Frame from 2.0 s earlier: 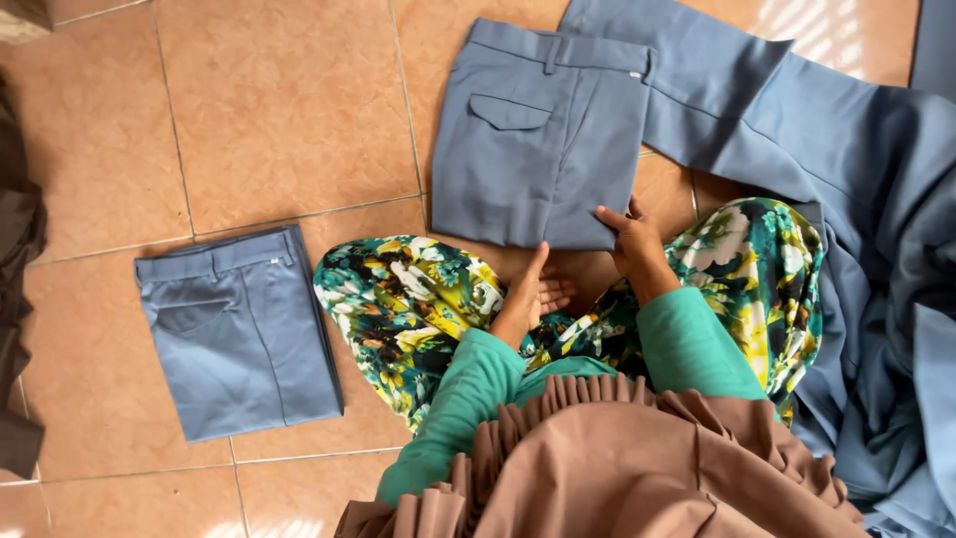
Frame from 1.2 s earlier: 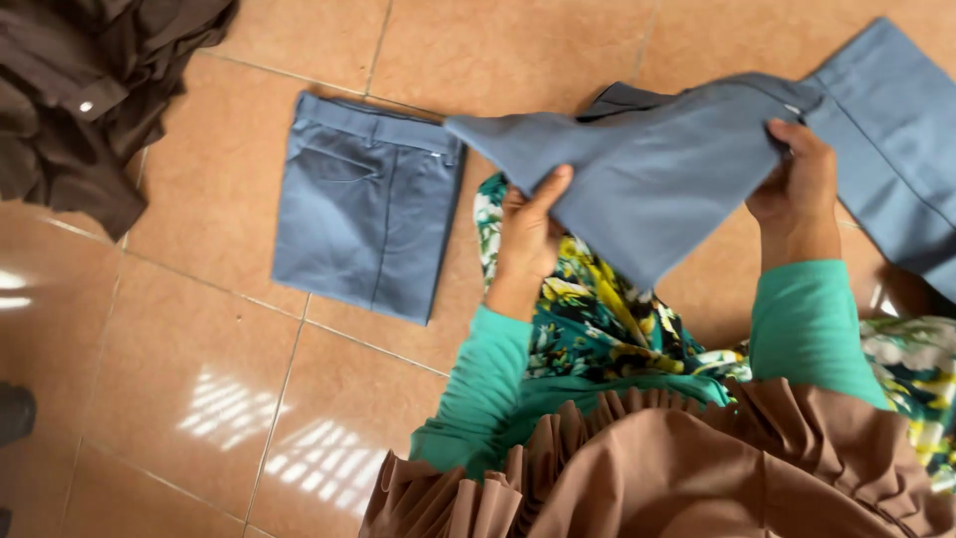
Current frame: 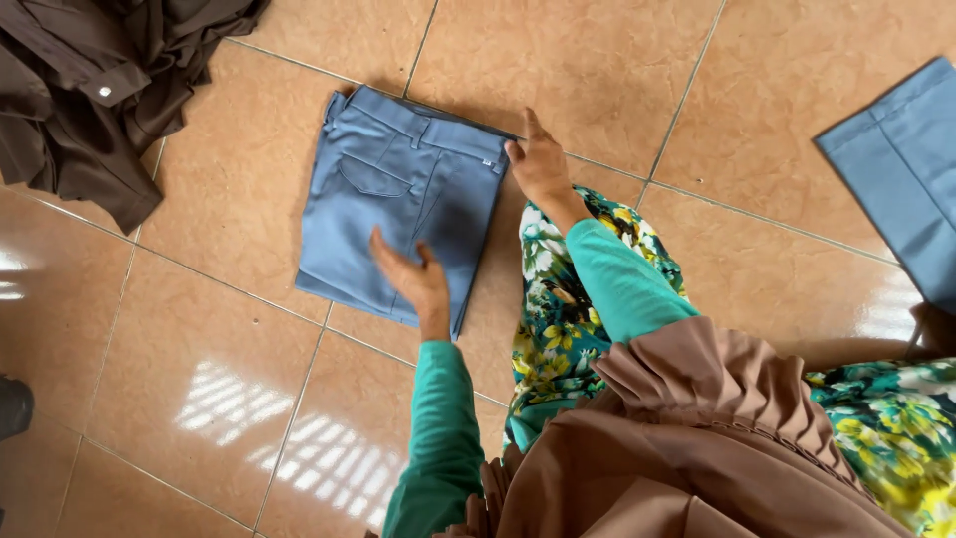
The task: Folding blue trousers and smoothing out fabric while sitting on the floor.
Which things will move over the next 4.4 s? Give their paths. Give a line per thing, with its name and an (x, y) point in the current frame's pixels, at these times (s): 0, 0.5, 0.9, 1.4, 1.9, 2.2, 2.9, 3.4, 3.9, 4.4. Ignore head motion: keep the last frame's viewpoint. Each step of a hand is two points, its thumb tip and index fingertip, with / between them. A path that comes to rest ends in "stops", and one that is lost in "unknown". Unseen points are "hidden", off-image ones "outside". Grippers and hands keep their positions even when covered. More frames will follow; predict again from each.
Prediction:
left hand: (420, 244)/(372, 227) (526, 147)/(490, 123) (650, 146)/(622, 111) (861, 238)/(860, 191) outside outside outside (907, 129)/(893, 114) outside (911, 299)/(896, 255)
right hand: (509, 141)/(528, 105) (549, 148)/(569, 112) (681, 161)/(714, 133) (916, 247)/outside outside outside outside outside outside outside

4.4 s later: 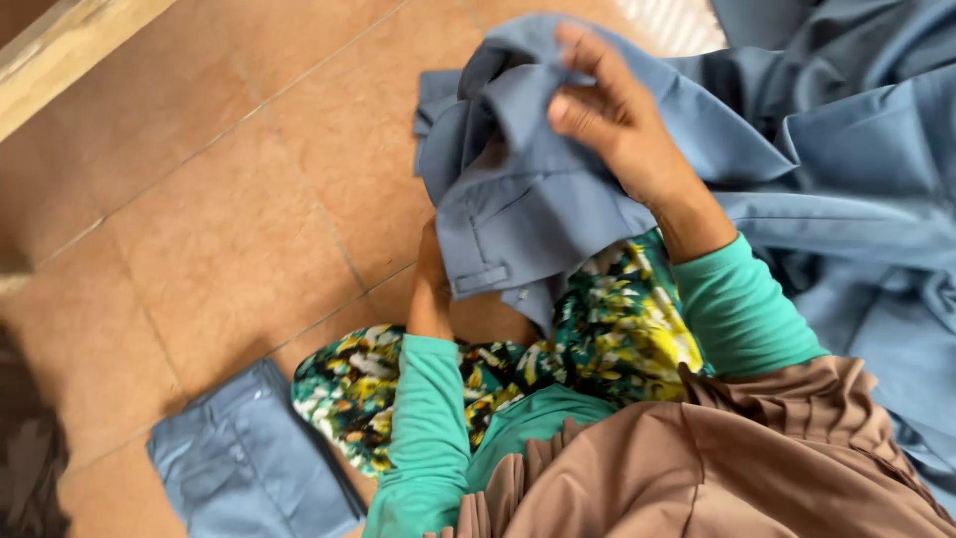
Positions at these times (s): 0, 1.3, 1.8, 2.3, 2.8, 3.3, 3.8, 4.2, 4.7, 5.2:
blue trousers: (597, 164) (540, 167) (540, 175) (528, 176) (533, 178) (491, 198) (474, 201) (496, 193) (486, 186) (468, 196)
left hand: (509, 241)/(498, 209) (486, 293)/(492, 291) (380, 282)/(382, 284) (370, 296)/(384, 295) (339, 274)/(332, 287) (294, 315)/(304, 309) (375, 268)/(408, 286) (376, 271)/(387, 280) (265, 290)/(300, 278) (302, 277)/(321, 258)
right hand: (552, 110)/(560, 33) (510, 111)/(505, 122) (422, 287)/(403, 261) (403, 293)/(382, 272) (458, 270)/(434, 253) (446, 256)/(435, 246) (448, 246)/(449, 253) (499, 243)/(503, 242) (466, 261)/(467, 224) (403, 247)/(413, 218)

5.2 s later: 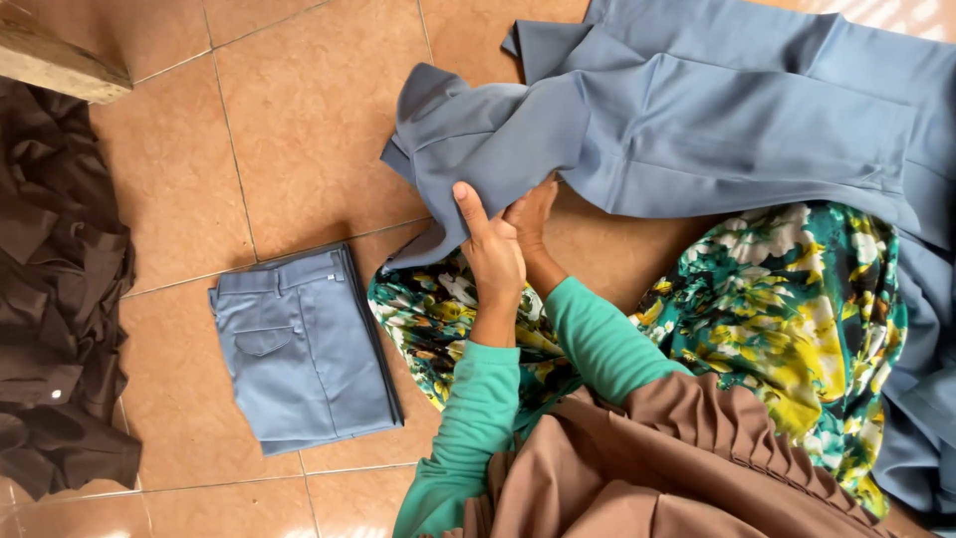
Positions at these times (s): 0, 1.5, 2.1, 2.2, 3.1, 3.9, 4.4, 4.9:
blue trousers: (635, 142) (540, 125) (554, 157) (549, 161) (573, 156) (583, 153) (651, 127) (668, 111)
left hand: (454, 177)/(466, 163) (260, 140)/(278, 109) (566, 237)/(579, 180) (554, 234)/(567, 192) (540, 105)/(531, 89) (528, 92)/(525, 64) (671, 159)/(668, 126) (729, 133)/(730, 120)
right hand: (522, 177)/(539, 150) (654, 208)/(653, 211) (644, 224)/(628, 195) (665, 237)/(657, 207) (818, 114)/(846, 106) (808, 118)/(849, 109) unknown

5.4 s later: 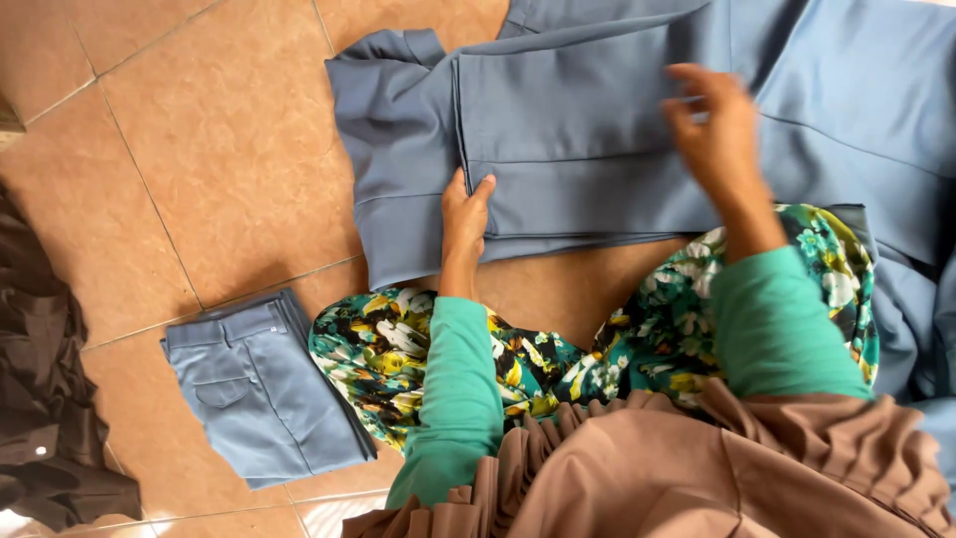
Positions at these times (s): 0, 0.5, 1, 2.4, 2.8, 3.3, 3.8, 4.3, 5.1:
blue trousers: (530, 149) (528, 157) (531, 163) (603, 135) (493, 151) (479, 166) (495, 170) (402, 220) (523, 152)
left hand: (489, 178)/(488, 166) (517, 235)/(489, 189) (472, 241)/(480, 196) (631, 230)/(646, 191) (400, 179)/(435, 171) (420, 228)/(380, 217) (445, 236)/(414, 235) (373, 211)/(362, 175) (442, 223)/(418, 217)
right hand: (670, 105)/(670, 69) (686, 146)/(705, 154) (732, 80)/(751, 92) unknown

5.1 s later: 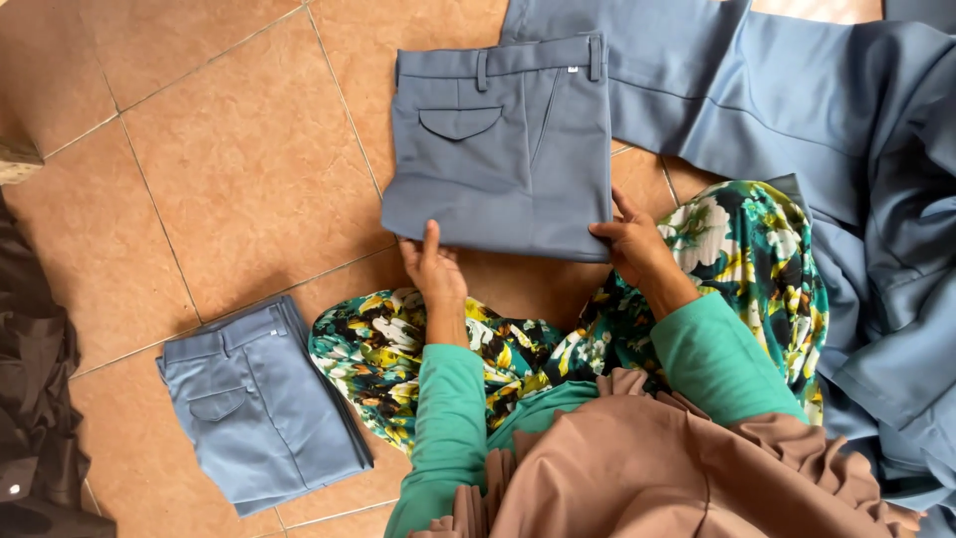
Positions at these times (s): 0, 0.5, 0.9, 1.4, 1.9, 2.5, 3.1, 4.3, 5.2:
blue trousers: (503, 149) (504, 161) (506, 176) (465, 176) (189, 378) (262, 396) (256, 372) stops
left hand: (434, 222)/(412, 220) (493, 245)/(470, 263) (497, 253)/(475, 255) (438, 237)/(424, 230) (227, 447)/(221, 445) (301, 463)/(261, 489) (306, 309)/(269, 309) (749, 212)/(754, 176) (801, 530)/(772, 534)
right hand: (587, 222)/(609, 180) (578, 199)/(616, 157) (585, 164)/(610, 153) (546, 103)/(558, 95) (214, 255)/(210, 225) (314, 311)/(313, 286) (329, 287)/(314, 252) (819, 203)/(822, 185) outside

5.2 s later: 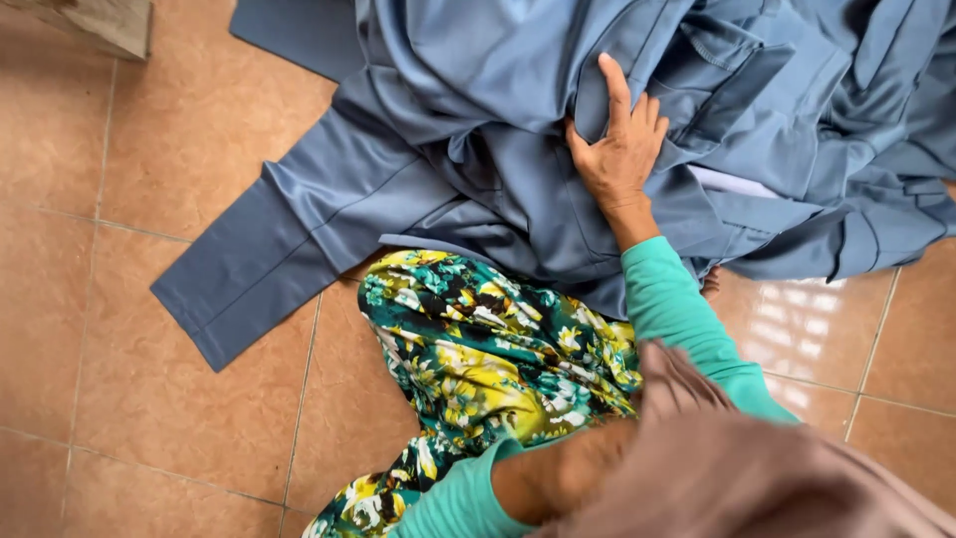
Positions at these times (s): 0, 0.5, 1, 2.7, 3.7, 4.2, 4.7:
blue trousers: (597, 97) (573, 91) (600, 45) (386, 160) (321, 172) (345, 168) (342, 191)
left hand: (637, 416)/(637, 432) (595, 376)/(605, 387) (548, 180)/(521, 158) (244, 271)/(249, 268) (259, 298)/(267, 302) (282, 285)/(277, 295) (212, 380)/(268, 375)
right hand: (564, 117)/(609, 60) (545, 136)/(581, 86) (607, 162)/(571, 134) (311, 60)/(341, 69) (260, 179)/(264, 170) (323, 286)/(321, 280) (345, 234)/(346, 236)

